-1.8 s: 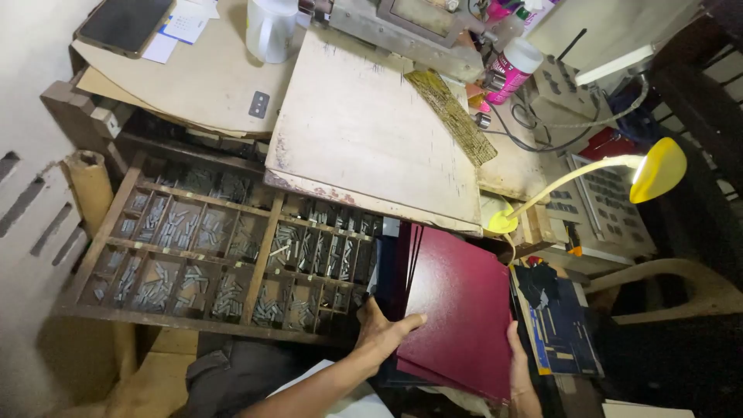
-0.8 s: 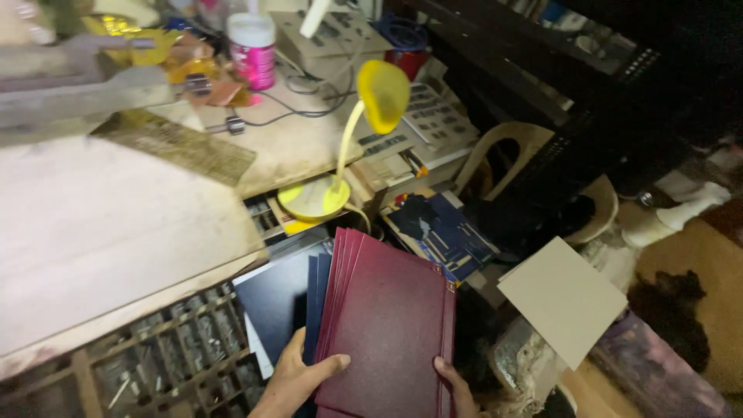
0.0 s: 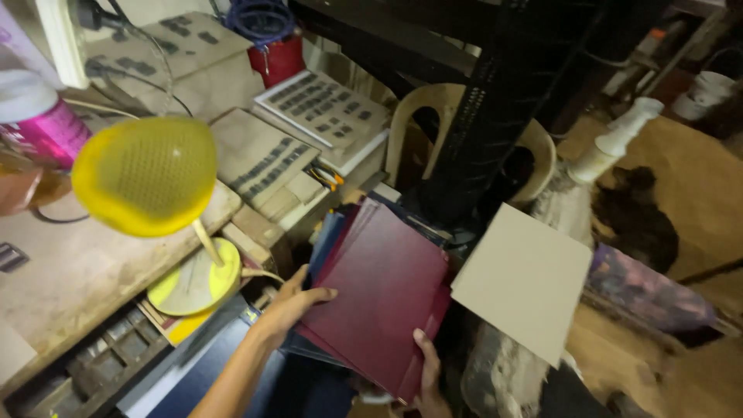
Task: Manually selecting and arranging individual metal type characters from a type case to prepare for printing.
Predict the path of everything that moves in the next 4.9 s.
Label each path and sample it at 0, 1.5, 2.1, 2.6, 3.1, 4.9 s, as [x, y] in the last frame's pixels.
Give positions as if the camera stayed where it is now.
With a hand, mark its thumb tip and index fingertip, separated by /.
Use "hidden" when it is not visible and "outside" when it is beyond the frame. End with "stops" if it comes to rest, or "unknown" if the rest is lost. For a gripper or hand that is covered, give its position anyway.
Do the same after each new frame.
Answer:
stack of maroon and navy book covers: [374, 294] [395, 256] [395, 256] [395, 256] [395, 256] hidden
beige cardboard sheet: [522, 282] [522, 282] [541, 284] [378, 366] outside outside
right hand: [418, 332]/[399, 324] [470, 251]/[486, 244] [569, 325]/[563, 321] [447, 415]/[435, 397] outside outside

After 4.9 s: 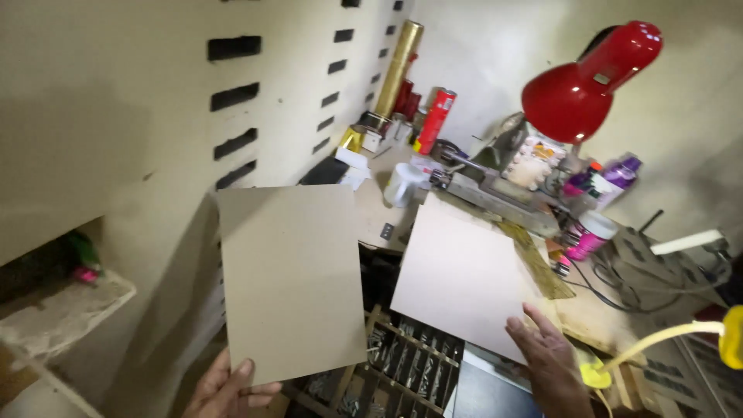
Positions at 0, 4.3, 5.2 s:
beige cardboard sheet: [462, 274] [462, 269] [449, 261]
beige cardboard sheet: [293, 279] outside outside
navy blue book cover: [493, 395] [493, 395] outside
left hand: [249, 361]/[250, 337] [438, 315]/[440, 293] outside/[438, 416]
right hand: [511, 318]/[521, 304] outside outside

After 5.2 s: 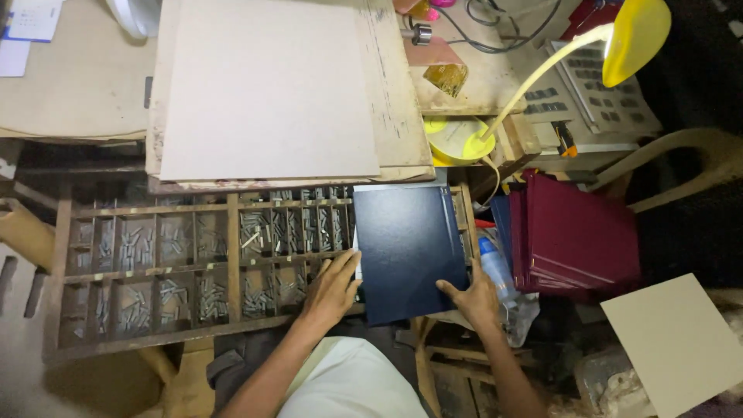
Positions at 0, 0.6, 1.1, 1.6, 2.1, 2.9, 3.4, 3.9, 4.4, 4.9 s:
navy blue book cover: [409, 252] [555, 274] [575, 224] stops
white printed pages: [356, 250] [412, 235] [411, 236] [406, 236] [404, 235] [421, 261] [449, 244] [402, 258] [410, 237] [407, 233]
left hand: [354, 280]/[359, 250] [389, 314]/[405, 246] [393, 308]/[402, 256] [388, 281]/[389, 243] [379, 254]/[358, 213] [388, 258]/[386, 261] [401, 248]/[400, 227] [360, 245]/[364, 237] [222, 293]/[225, 272] [195, 308]/[191, 289]
right hand: [439, 285]/[471, 260] [590, 314]/[589, 313] [592, 259]/[617, 272] [457, 249]/[454, 238] [444, 254]/[450, 240] [450, 286]/[446, 280] [454, 277]/[461, 260] [436, 270]/[433, 266] [446, 237]/[451, 230] [484, 270]/[489, 260]

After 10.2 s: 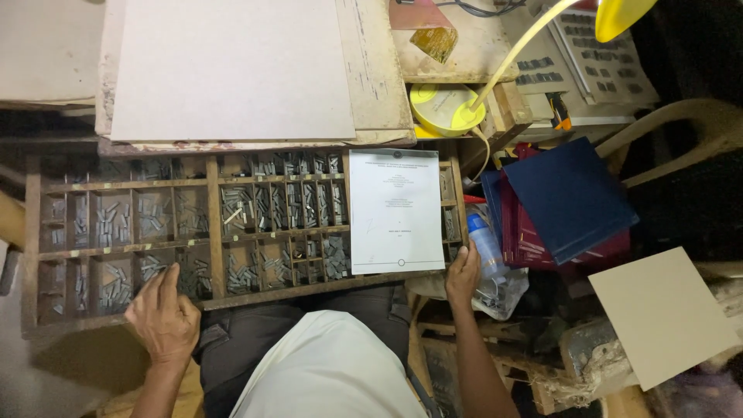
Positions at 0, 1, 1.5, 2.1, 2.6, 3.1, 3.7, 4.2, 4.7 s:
yellow gooseneck desk lamp: [531, 33] [531, 33] [531, 33] [528, 38] [527, 36] [533, 29] [528, 40] [586, 131] [589, 186]
dark wooden type case with paper-lined compartments: hidden hidden hidden [403, 138] [396, 131] [416, 139] [314, 174] [239, 191] [216, 217]
left hand: [170, 297]/[177, 267] [118, 163]/[105, 129] [101, 187]/[45, 159] [367, 181]/[368, 161] [322, 178]/[317, 179] [72, 147]/[77, 143] [143, 126]/[145, 153] [141, 244]/[135, 260] [259, 337]/[266, 320]
right hand: [466, 248]/[471, 237] [389, 173]/[391, 154] [370, 204]/[375, 188] [457, 112]/[456, 137] [451, 112]/[468, 136] [452, 105]/[452, 125] [436, 105]/[448, 130] [466, 203]/[467, 196] [462, 233]/[459, 233]

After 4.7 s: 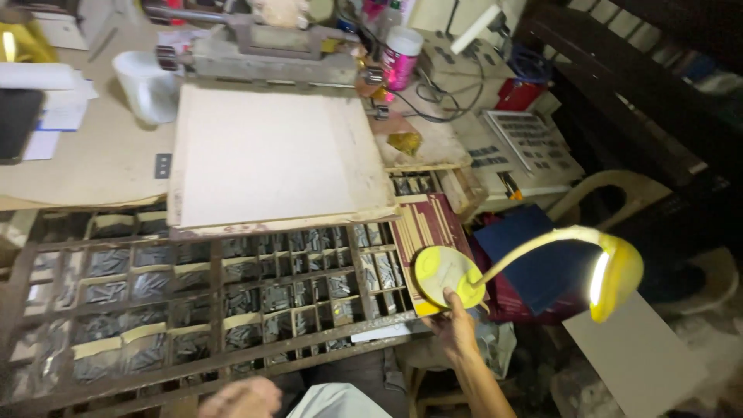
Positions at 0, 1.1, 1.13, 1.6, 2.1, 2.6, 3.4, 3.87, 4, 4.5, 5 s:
yellow gooseneck desk lamp: [540, 242] [476, 248] [476, 251] [497, 263] [526, 208] stops
black press clamp knob: [373, 77] [373, 77] [373, 77] [373, 77] [373, 77] [373, 77] [359, 72] stops
left hand: [272, 400]/[278, 384] [457, 309]/[456, 277] [456, 308]/[456, 276] [432, 320]/[439, 293] [327, 179]/[339, 156] [323, 182]/[321, 153] [325, 186]/[317, 160] [330, 185]/[322, 162] [328, 183]/[320, 161] [330, 186]/[322, 166] [290, 151]/[275, 129]
right hand: [445, 290]/[442, 290] [459, 209]/[494, 173] [465, 218]/[498, 183] [506, 238]/[571, 204] [502, 295]/[502, 284] [392, 97]/[380, 119] [365, 54]/[360, 71] [361, 44]/[361, 65] [371, 48]/[357, 72] [377, 79]/[374, 67] [330, 128]/[317, 125]

